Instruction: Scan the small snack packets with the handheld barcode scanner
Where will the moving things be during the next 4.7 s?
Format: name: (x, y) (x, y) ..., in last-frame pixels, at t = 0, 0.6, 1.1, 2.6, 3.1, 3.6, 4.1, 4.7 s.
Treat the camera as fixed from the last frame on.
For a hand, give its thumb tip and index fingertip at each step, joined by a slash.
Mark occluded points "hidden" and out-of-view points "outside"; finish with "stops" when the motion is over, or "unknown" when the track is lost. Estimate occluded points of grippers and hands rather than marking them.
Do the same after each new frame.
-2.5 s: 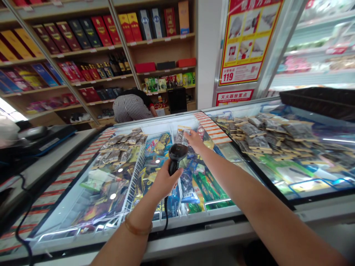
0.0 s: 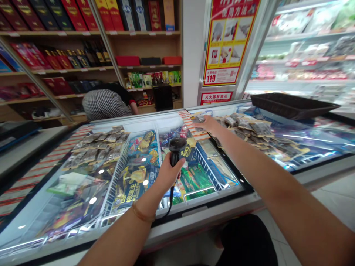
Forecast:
black handheld barcode scanner: (176, 150) (175, 150) (177, 151) (71, 186) (154, 157) (167, 153) stops
small clear and tan snack packet: (199, 120) (181, 129) (181, 129) (89, 153) hidden hidden hidden hidden
small clear and tan snack packet: hidden hidden hidden hidden hidden hidden (184, 136) (177, 136)
left hand: (186, 158)/(178, 159) (186, 159)/(178, 159) (187, 159)/(179, 160) (87, 190)/(86, 197) (165, 160)/(160, 164) (177, 158)/(170, 162) stops
right hand: (192, 124)/(196, 122) (181, 127)/(179, 127) (180, 128)/(179, 127) unknown

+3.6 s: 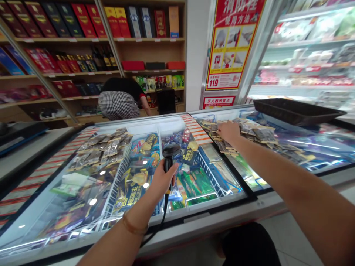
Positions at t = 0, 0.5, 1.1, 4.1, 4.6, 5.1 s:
black handheld barcode scanner: (170, 157) (166, 157) (168, 156) (135, 166) (167, 155) (166, 156)
small clear and tan snack packet: hidden (186, 140) (179, 140) hidden hidden hidden
left hand: (180, 163)/(173, 166) (176, 162)/(169, 165) (178, 163)/(171, 166) (147, 173)/(142, 176) (176, 166)/(169, 164) (175, 165)/(168, 163)
right hand: (216, 131)/(219, 133) (188, 143)/(188, 143) (175, 144)/(180, 140) (179, 131)/(177, 130) (209, 127)/(212, 124) (183, 126)/(183, 126)

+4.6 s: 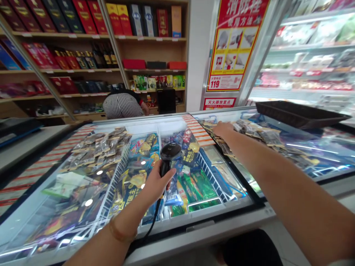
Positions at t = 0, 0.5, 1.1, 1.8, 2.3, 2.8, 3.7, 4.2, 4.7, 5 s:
black handheld barcode scanner: (168, 157) (167, 158) (171, 159) (170, 159) (88, 176) (15, 201) (166, 155) (165, 158) (167, 158) (168, 157)
small clear and tan snack packet: hidden (186, 128) (178, 135) (180, 135) (142, 141) (99, 150) hidden hidden hidden hidden
small clear and tan snack packet: hidden hidden hidden hidden hidden hidden (232, 139) (180, 133) (174, 136) (175, 136)
left hand: (178, 169)/(171, 166) (177, 168)/(169, 165) (179, 171)/(172, 170) (180, 170)/(172, 167) (106, 184)/(101, 189) (46, 202)/(42, 209) (177, 166)/(168, 165) (174, 167)/(166, 167) (176, 170)/(168, 167) (176, 170)/(169, 168)
right hand: (212, 128)/(215, 125) (185, 126)/(184, 127) (177, 131)/(176, 134) (181, 130)/(179, 132) (144, 146)/(145, 144) (96, 150)/(98, 146) (228, 145)/(235, 136) (180, 131)/(178, 132) (176, 133)/(175, 136) (176, 133)/(175, 136)

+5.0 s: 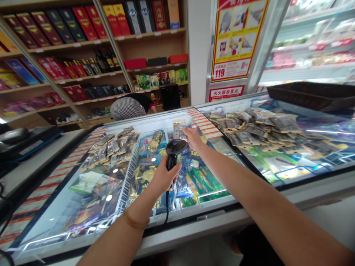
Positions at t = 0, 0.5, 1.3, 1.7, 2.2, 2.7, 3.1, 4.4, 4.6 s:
black handheld barcode scanner: (174, 151) (165, 152) (59, 193) (118, 167) (181, 150) (174, 152) (177, 153) (179, 154) (159, 155)
small clear and tan snack packet: (180, 130) (183, 131) (123, 141) hidden hidden hidden hidden hidden hidden
small clear and tan snack packet: hidden hidden hidden hidden hidden (230, 131) (189, 127) (185, 132) (183, 137)
left hand: (183, 163)/(176, 162) (177, 158)/(169, 160) (76, 193)/(79, 197) (132, 171)/(129, 175) (193, 158)/(184, 159) (186, 161)/(178, 161) (189, 162)/(180, 162) (190, 163)/(181, 162) (171, 161)/(164, 165)
right hand: (181, 127)/(180, 131) (180, 126)/(180, 131) (122, 134)/(125, 137) (167, 133)/(166, 131) (241, 128)/(248, 131) (230, 142)/(233, 132) (187, 126)/(187, 125) (184, 129)/(183, 131) (181, 132)/(183, 136)

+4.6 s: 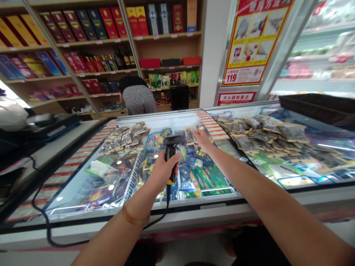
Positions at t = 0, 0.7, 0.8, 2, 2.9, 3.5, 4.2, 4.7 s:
black handheld barcode scanner: (172, 147) (97, 169) (102, 167) (179, 148) (183, 149) (184, 150) (90, 159) (73, 169)
small clear and tan snack packet: (191, 135) (129, 134) (130, 136) hidden hidden hidden hidden hidden
small clear and tan snack packet: hidden hidden hidden (239, 139) (191, 131) (191, 130) (140, 137) (126, 138)
left hand: (182, 153)/(175, 157) (109, 173)/(107, 181) (114, 172)/(111, 179) (188, 156)/(182, 158) (192, 159)/(183, 158) (192, 160)/(184, 160) (106, 160)/(103, 168) (89, 169)/(87, 177)
right hand: (190, 130)/(192, 134) (130, 126)/(132, 124) (135, 127)/(136, 125) (235, 144)/(242, 141) (192, 132)/(190, 132) (192, 131)/(190, 131) (139, 139)/(143, 138) (123, 136)/(123, 133)

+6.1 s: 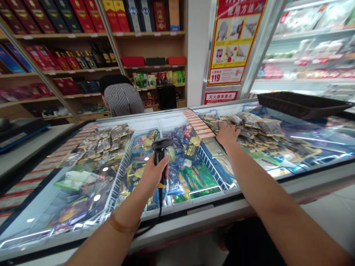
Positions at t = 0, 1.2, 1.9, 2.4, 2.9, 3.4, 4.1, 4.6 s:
black handheld barcode scanner: (160, 151) (171, 153) (180, 154) (182, 155) (146, 155) (41, 193) (141, 157) (165, 154)
small clear and tan snack packet: hidden (186, 135) (187, 131) (185, 132) (182, 135) (102, 145) hidden hidden
left hand: (172, 155)/(165, 159) (181, 161)/(173, 164) (190, 165)/(182, 162) (191, 168)/(182, 166) (158, 161)/(152, 165) (60, 195)/(61, 206) (154, 161)/(148, 164) (176, 159)/(169, 161)
right hand: (222, 131)/(223, 127) (183, 142)/(188, 135) (185, 131)/(187, 129) (186, 132)/(186, 129) (181, 133)/(185, 133) (95, 147)/(100, 143) (197, 138)/(193, 136) (230, 148)/(224, 135)

